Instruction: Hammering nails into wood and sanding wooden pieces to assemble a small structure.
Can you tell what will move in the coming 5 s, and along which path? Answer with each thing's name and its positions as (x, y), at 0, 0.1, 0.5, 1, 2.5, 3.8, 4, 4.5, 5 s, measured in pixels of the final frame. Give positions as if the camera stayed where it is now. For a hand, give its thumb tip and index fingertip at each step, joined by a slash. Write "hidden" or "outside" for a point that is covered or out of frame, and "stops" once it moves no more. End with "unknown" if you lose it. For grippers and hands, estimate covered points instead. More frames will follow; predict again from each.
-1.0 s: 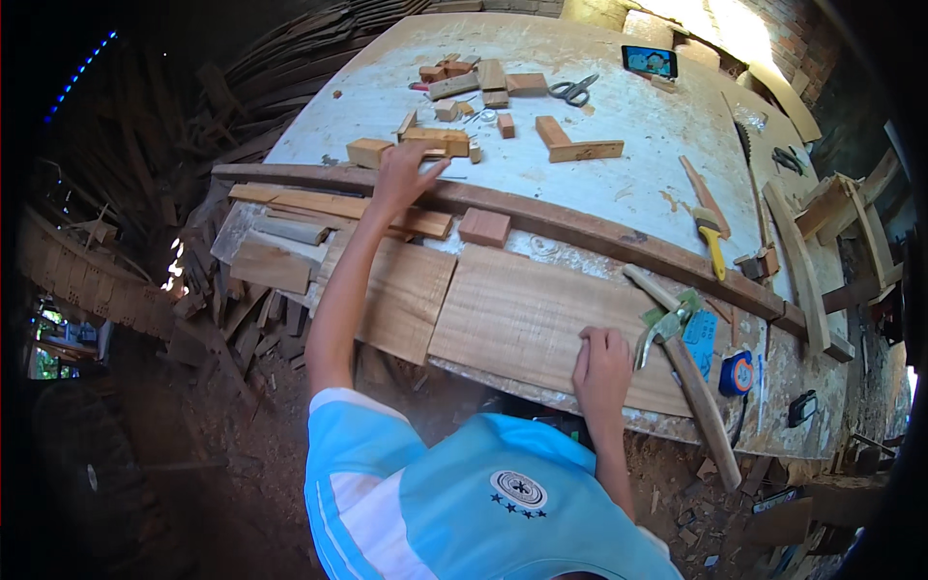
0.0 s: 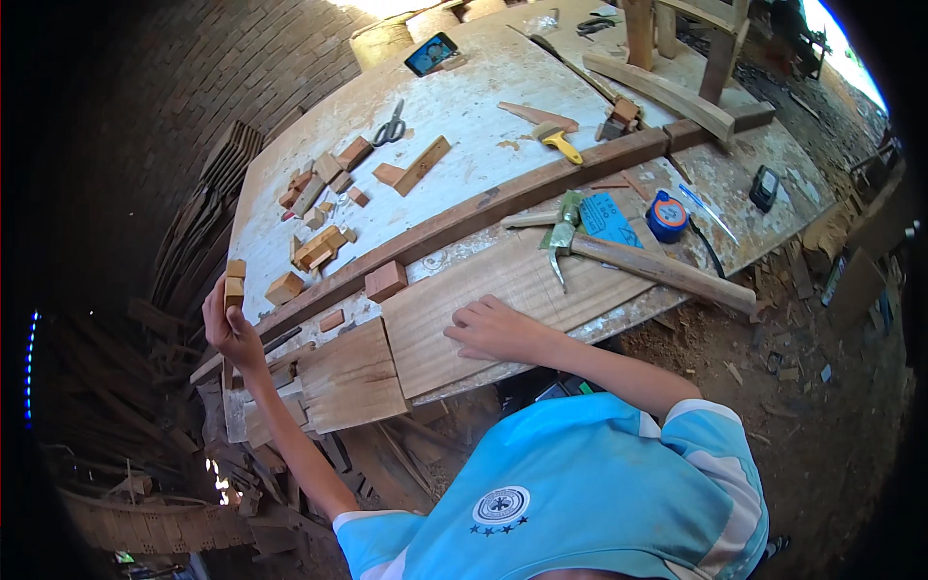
long light wooden sticks: (233, 297) (277, 293) (462, 365) (441, 347) (431, 143) (506, 127) (504, 138) (423, 319) (381, 371)
left hand: (239, 302)/(228, 275) (297, 295)/(273, 267) (615, 385)/(618, 343) (623, 436)/(643, 421) (453, 386)/(448, 379) (459, 383)/(456, 376) (458, 377)/(455, 369) (363, 285)/(374, 279) (297, 364)/(314, 363)
right hand: (464, 353)/(456, 335) (467, 354)/(457, 334) (558, 301)/(550, 303) (545, 393)/(509, 362) (425, 142)/(432, 148) (498, 125)/(503, 133) (499, 139)/(503, 146) (457, 343)/(435, 305) (518, 359)/(507, 323)

